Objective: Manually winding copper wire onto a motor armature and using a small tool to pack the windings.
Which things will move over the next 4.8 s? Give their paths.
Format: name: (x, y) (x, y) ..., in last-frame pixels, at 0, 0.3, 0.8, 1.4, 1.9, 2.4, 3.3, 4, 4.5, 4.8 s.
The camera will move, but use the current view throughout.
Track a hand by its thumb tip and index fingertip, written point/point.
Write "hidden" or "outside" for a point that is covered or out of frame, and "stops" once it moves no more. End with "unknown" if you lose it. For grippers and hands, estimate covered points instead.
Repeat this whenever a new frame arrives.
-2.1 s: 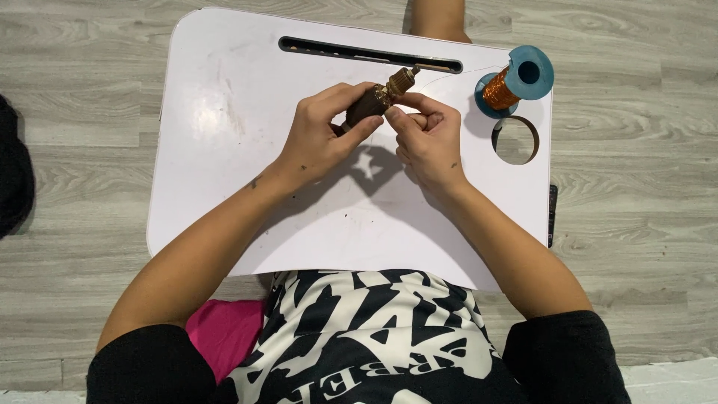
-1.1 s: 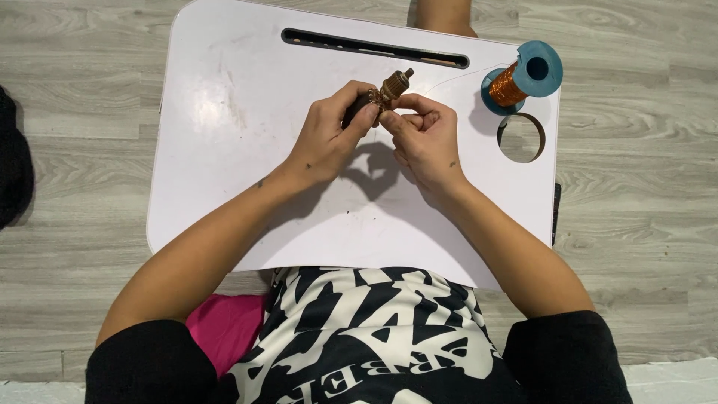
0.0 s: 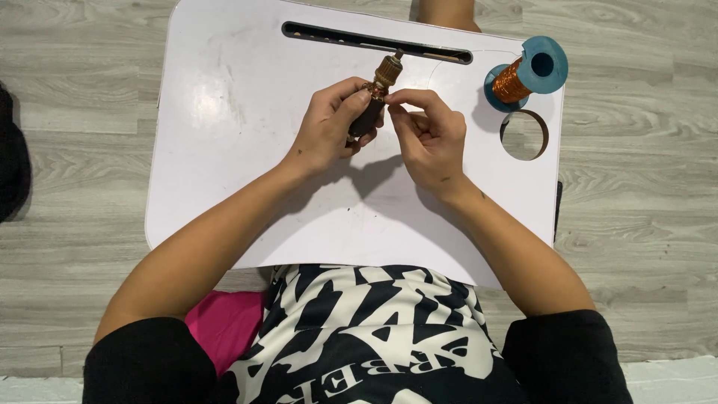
left hand: (367, 90)/(386, 104) (365, 89)/(384, 103) (366, 91)/(380, 107) (365, 98)/(377, 113) (363, 94)/(374, 115) (368, 92)/(378, 117) (359, 96)/(375, 90) (361, 90)/(379, 99) (361, 89)/(383, 96) (362, 91)/(386, 99)

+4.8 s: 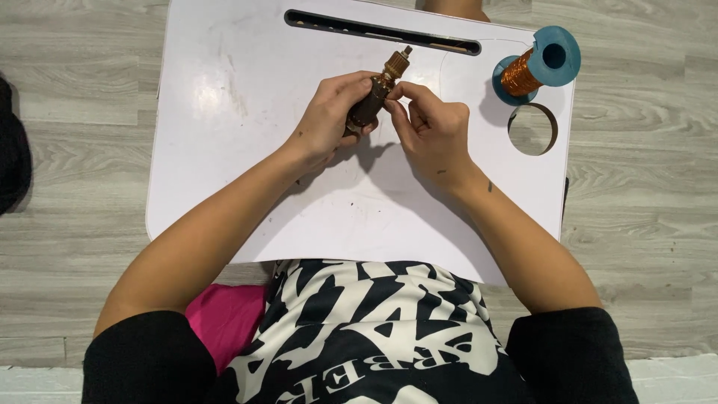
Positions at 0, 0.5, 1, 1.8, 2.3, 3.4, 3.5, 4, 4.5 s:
right hand: (389, 103)/(389, 93) (390, 102)/(393, 92) (386, 104)/(391, 97) (394, 97)/(397, 94) (401, 101)/(404, 92) (387, 108)/(393, 105) (386, 104)/(391, 102) (392, 100)/(397, 94) (395, 99)/(400, 96)

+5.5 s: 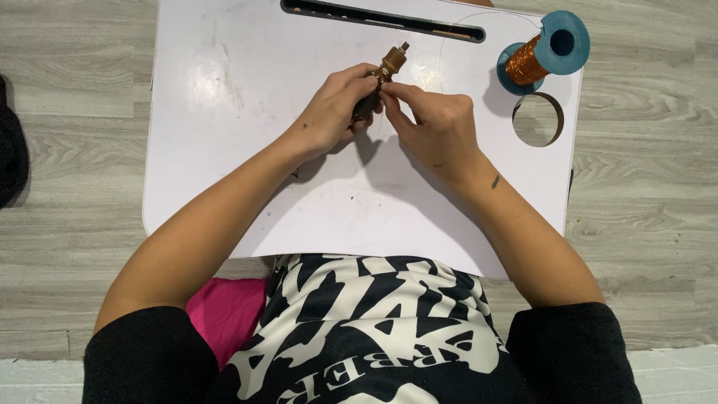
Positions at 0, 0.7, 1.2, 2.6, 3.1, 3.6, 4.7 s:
left hand: (369, 79)/(385, 96) (372, 93)/(388, 86) (380, 90)/(388, 82) (381, 90)/(383, 93) (385, 97)/(386, 88) (383, 86)/(387, 90) (370, 71)/(391, 69)

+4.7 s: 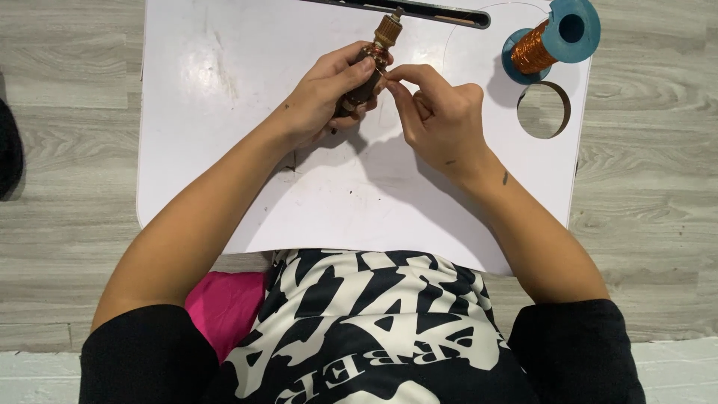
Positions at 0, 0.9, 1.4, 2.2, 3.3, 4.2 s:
left hand: (370, 61)/(392, 60) (363, 53)/(390, 61) (359, 48)/(386, 56) (356, 46)/(384, 52) (356, 51)/(383, 59) (355, 45)/(378, 68)
right hand: (393, 84)/(390, 77) (396, 78)/(397, 75) (390, 86)/(392, 82) (390, 90)/(387, 87) (405, 77)/(404, 73) (406, 77)/(406, 73)

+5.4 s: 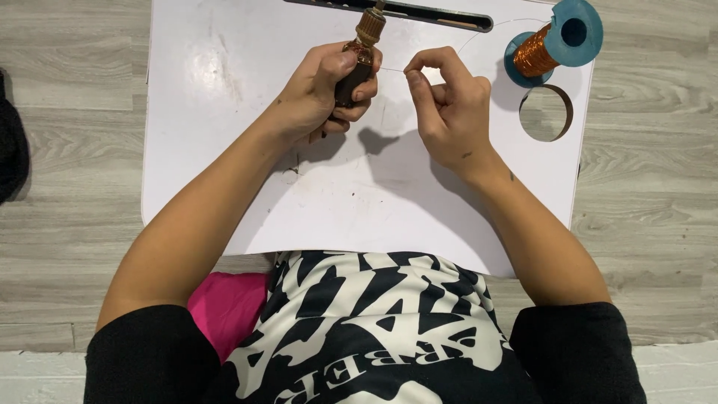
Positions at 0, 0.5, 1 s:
left hand: (355, 51)/(376, 70) (331, 34)/(373, 66) (340, 45)/(376, 63)

